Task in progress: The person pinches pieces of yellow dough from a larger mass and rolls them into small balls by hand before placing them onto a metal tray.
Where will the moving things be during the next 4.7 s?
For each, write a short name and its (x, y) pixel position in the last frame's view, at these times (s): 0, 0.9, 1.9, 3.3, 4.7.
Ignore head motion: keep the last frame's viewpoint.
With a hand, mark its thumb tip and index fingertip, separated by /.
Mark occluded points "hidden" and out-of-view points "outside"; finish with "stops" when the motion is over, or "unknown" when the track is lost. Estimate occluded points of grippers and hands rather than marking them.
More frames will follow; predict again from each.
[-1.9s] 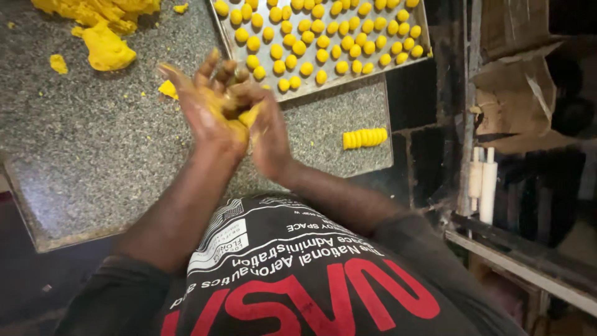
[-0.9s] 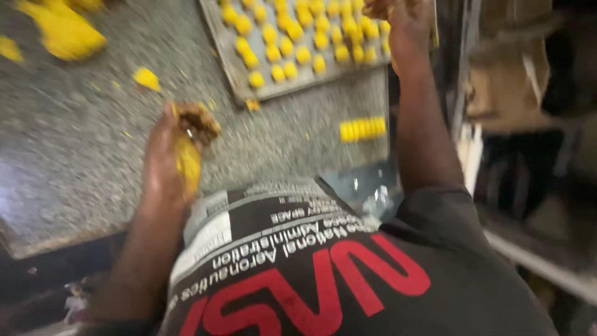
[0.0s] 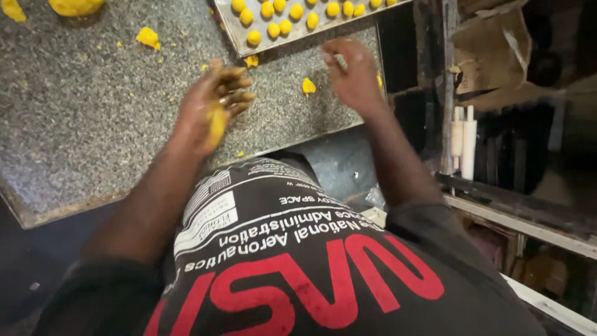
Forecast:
left hand: (212, 67)/(239, 80) (141, 51)/(209, 11) (151, 43)/(207, 9) (129, 77)/(156, 82) (211, 62)/(249, 62)
right hand: (324, 70)/(322, 57) (187, 138)/(164, 59) (200, 133)/(183, 81) outside (231, 81)/(219, 44)

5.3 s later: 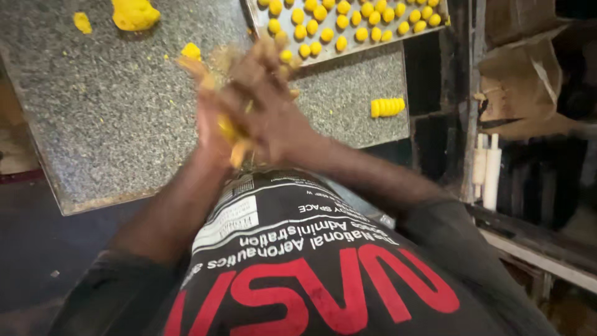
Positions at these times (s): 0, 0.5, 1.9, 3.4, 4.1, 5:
small yellow dough scrap: (268, 84) (268, 84) (268, 84) (262, 93) hidden (180, 93)
yellow dough piece: hidden hidden hidden (175, 131) (181, 120) hidden
left hand: (198, 62)/(251, 38) (228, 72)/(283, 38) (162, 66)/(193, 72) (133, 96)/(177, 88) (149, 82)/(193, 65) (180, 66)/(224, 26)
right hand: (220, 144)/(198, 69) (238, 148)/(217, 97) (398, 40)/(388, 42) (275, 96)/(281, 90) (199, 124)/(187, 114) (200, 164)/(171, 98)

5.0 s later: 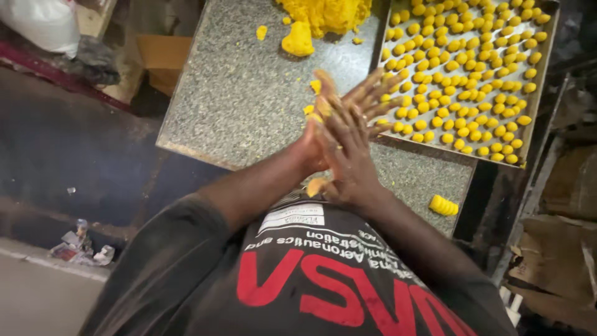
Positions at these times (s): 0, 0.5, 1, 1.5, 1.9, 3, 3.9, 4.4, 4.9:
yellow dough piece: hidden hidden (334, 147) (366, 119) hidden hidden hidden hidden hidden
yellow dough piece: hidden hidden hidden hidden hidden hidden hidden (352, 155) (408, 139)
left hand: (340, 92)/(377, 83) (347, 99)/(382, 98) (331, 97)/(379, 83) (321, 68)/(347, 77) (301, 83)/(309, 93) (341, 106)/(381, 105) (369, 115)/(407, 117) (366, 107)/(394, 109) (368, 86)/(383, 101)
right hand: (313, 164)/(324, 109) (351, 160)/(369, 98) (342, 169)/(346, 118) (407, 109)/(387, 94) (455, 128)/(442, 121) (319, 167)/(329, 125) (324, 178)/(341, 120) (339, 185)/(351, 132) (446, 142)/(424, 126)

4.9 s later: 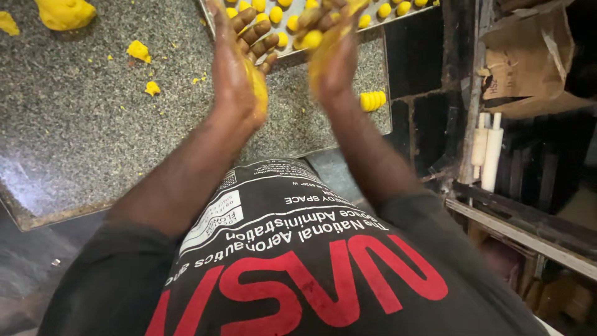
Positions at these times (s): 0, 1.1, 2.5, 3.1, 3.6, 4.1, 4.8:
left hand: (208, 9)/(251, 12) (257, 52)/(294, 55) (188, 41)/(261, 6) (163, 4)/outside (151, 19)/(184, 33) (110, 64)/(138, 73) (252, 54)/(289, 63)
right hand: (352, 17)/(321, 12) (304, 94)/(305, 67) (230, 157)/(206, 85) (257, 95)/(228, 43) unknown

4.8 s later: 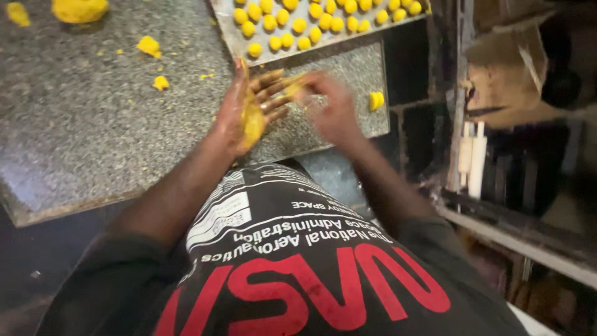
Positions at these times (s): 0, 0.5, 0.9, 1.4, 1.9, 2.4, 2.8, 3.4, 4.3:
yellow dough piece: (293, 89) (225, 108) hidden hidden hidden (213, 71) hidden hidden hidden
left hand: (237, 64)/(274, 72) (182, 41)/(244, 14) (166, 58)/(233, 12) (192, 54)/(244, 23) (167, 44)/(248, 11) (110, 24)/(171, 1) (119, 44)/(158, 44) (116, 82)/(144, 94) (236, 57)/(278, 54)
right hand: (304, 94)/(304, 86) (217, 114)/(213, 43) (206, 104)/(199, 17) (198, 160)/(179, 107) (217, 144)/(195, 66) (241, 40)/(203, 26) unknown

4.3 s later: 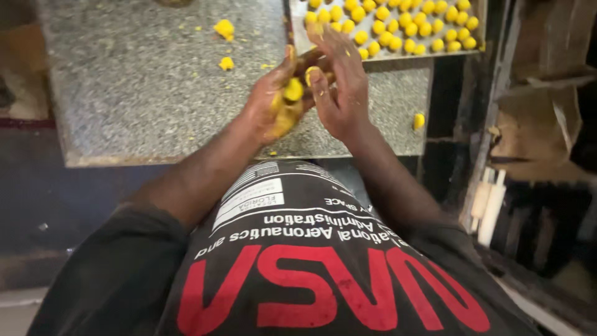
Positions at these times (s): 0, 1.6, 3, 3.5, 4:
yellow dough piece: (293, 90) (261, 103) hidden hidden hidden
yellow dough piece: (419, 120) (419, 120) (419, 120) (396, 130) hidden
left hand: (284, 52)/(320, 59) (232, 20)/(304, 10) (128, 51)/(156, 63) (223, 75)/(243, 89) (267, 47)/(309, 35)
right hand: (307, 78)/(308, 43) (259, 105)/(263, 44) unknown

